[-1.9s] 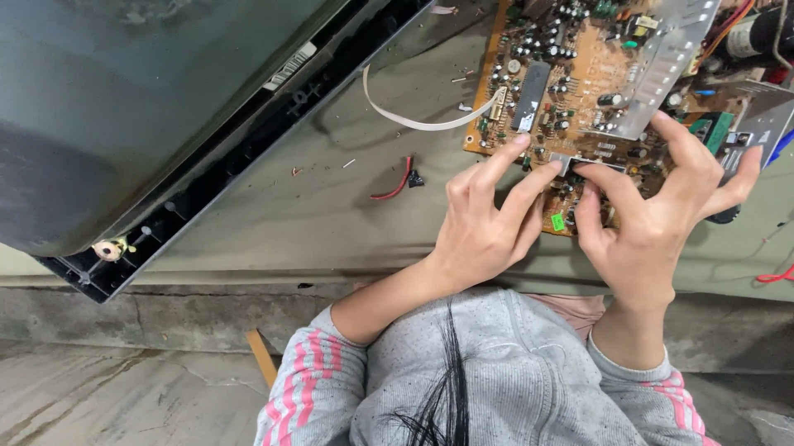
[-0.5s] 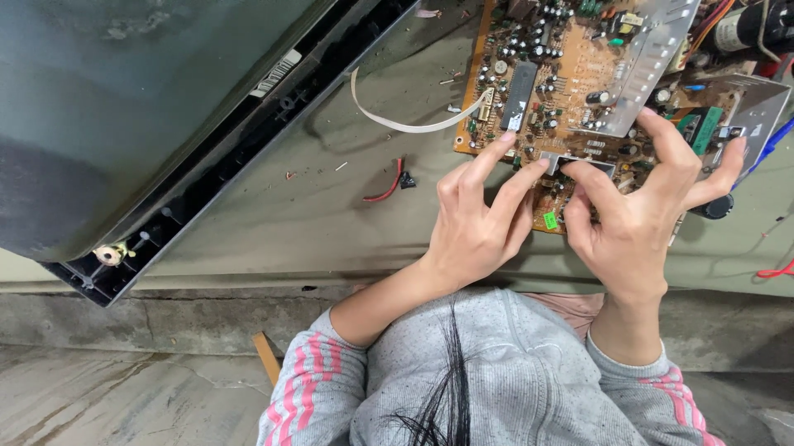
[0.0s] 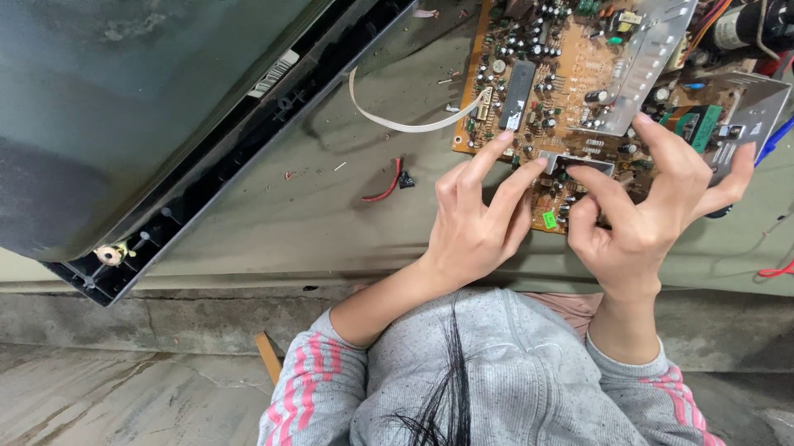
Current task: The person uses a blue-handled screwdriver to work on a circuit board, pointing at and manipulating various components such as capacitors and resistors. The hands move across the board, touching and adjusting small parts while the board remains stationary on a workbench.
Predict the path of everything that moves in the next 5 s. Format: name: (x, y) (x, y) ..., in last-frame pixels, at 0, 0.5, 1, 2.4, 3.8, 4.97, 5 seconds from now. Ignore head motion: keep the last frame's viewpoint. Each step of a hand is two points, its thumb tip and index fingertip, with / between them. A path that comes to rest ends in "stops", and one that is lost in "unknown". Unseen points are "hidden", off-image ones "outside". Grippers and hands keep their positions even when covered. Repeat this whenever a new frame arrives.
left hand: (525, 192)/(539, 158) (527, 192)/(541, 157) (531, 192)/(539, 158) (524, 192)/(538, 158) (561, 176)/(567, 148) (546, 180)/(565, 147) (547, 180)/(566, 146)
right hand: (583, 183)/(571, 161) (583, 180)/(573, 159) (574, 183)/(567, 159) (578, 184)/(568, 166) (595, 167)/(621, 157) (589, 184)/(604, 181) (587, 188)/(599, 187)

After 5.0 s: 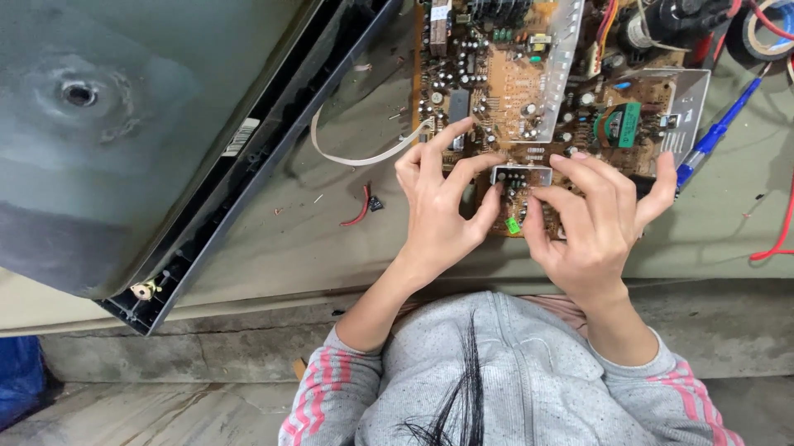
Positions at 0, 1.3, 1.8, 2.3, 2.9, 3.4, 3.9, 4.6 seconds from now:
left hand: (495, 190)/(501, 159) (490, 190)/(496, 162) (494, 198)/(500, 164) (500, 210)/(490, 188) (508, 203)/(503, 202) (513, 199)/(506, 203) (507, 201)/(506, 204) (511, 209)/(509, 206)
right hand: (530, 193)/(537, 192) (515, 191)/(511, 178) (550, 207)/(540, 198) (655, 236)/(662, 224) (661, 237)/(687, 229) (654, 236)/(676, 227) (652, 236)/(674, 220) (652, 231)/(673, 215)

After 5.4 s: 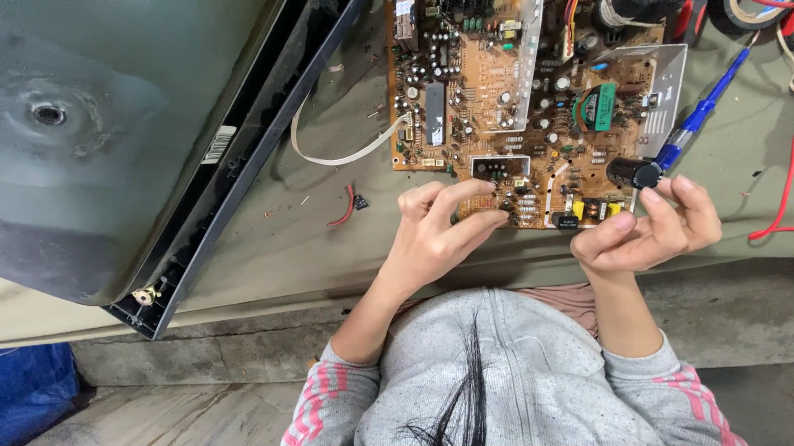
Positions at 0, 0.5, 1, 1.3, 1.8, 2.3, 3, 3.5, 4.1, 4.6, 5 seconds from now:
left hand: (492, 214)/(501, 211) (494, 215)/(497, 212) (494, 221)/(489, 220) (547, 233)/(540, 213) (555, 215)/(571, 206) (554, 212)/(571, 205) (566, 216)/(581, 209) (402, 191)/(400, 186) (390, 192)/(379, 170) (475, 188)/(466, 168) (478, 183)/(479, 166)
right hand: (630, 211)/(647, 191) (629, 211)/(644, 191) (638, 228)/(653, 224) (618, 238)/(639, 229) (607, 220)/(631, 204) (603, 217)/(620, 200) (620, 212)/(632, 204) (618, 237)/(644, 218) (616, 186)/(644, 156) (601, 188)/(660, 144) (626, 182)/(695, 140)

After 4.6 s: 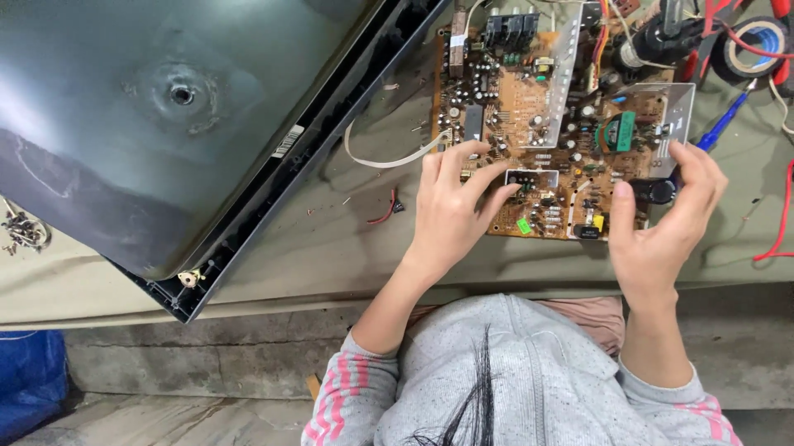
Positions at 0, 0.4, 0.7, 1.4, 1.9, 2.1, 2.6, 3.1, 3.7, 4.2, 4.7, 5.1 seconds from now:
left hand: (511, 184)/(507, 165) (512, 181)/(518, 164) (516, 186)/(519, 169) (505, 205)/(513, 197) (503, 204)/(520, 191) (507, 206)/(515, 196) (511, 206)/(514, 192) (509, 206)/(514, 192) (507, 203)/(512, 192) (515, 207)/(514, 185) (517, 204)/(515, 182) (515, 208)/(516, 189)
right hand: (622, 184)/(673, 146) (640, 183)/(699, 145) (647, 181)/(707, 141) (550, 210)/(554, 198) (534, 204)/(539, 183) (533, 204)/(540, 181) (530, 203)/(543, 174) (525, 203)/(540, 172) (525, 203)/(538, 174) (524, 199)/(538, 176) (524, 201)/(539, 176) (528, 206)/(540, 174)

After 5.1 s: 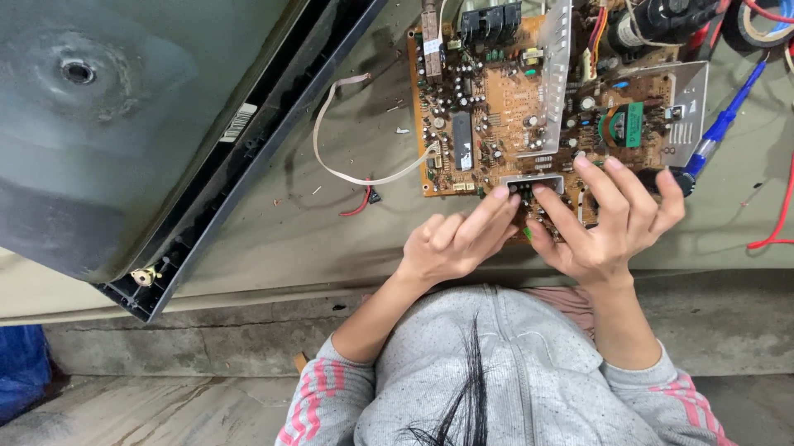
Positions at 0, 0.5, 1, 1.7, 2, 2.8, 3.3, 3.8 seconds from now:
left hand: (509, 213)/(512, 194) (521, 217)/(515, 187) (521, 215)/(518, 188) (516, 208)/(518, 188) (508, 217)/(506, 202) (501, 223)/(495, 200) (510, 207)/(516, 192) (507, 200)/(517, 187)
right hand: (524, 215)/(539, 178) (525, 216)/(544, 177) (525, 217)/(535, 179) (540, 206)/(533, 181) (535, 214)/(533, 181) (519, 215)/(520, 186) (532, 217)/(531, 186) (539, 218)/(537, 187)

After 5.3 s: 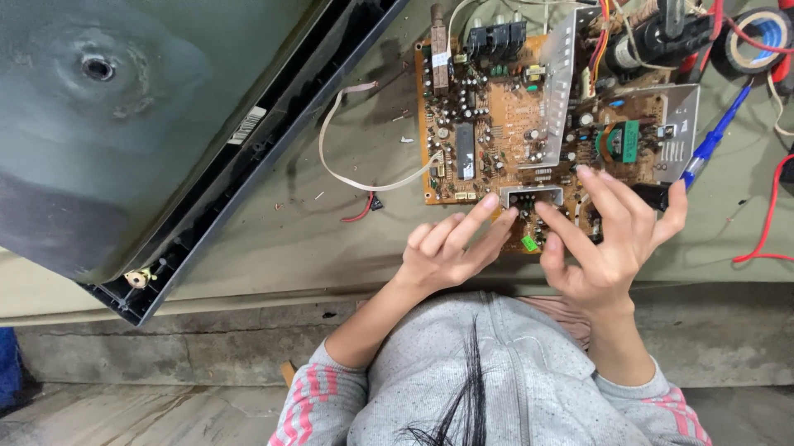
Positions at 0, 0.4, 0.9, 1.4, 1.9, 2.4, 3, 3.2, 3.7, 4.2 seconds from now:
left hand: (499, 217)/(510, 206) (509, 218)/(527, 203) (509, 221)/(528, 202) (514, 218)/(521, 197) (512, 215)/(519, 196) (509, 219)/(516, 204) (486, 202)/(519, 192) (492, 208)/(517, 196) (491, 205)/(515, 201) (488, 206)/(508, 205)
right hand: (544, 224)/(539, 201) (544, 222)/(537, 202) (543, 217)/(536, 201) (549, 215)/(542, 198) (537, 212)/(537, 195) (530, 215)/(537, 195) (524, 218)/(537, 194) (520, 218)/(533, 191) (516, 216)/(530, 190) (529, 217)/(535, 200)

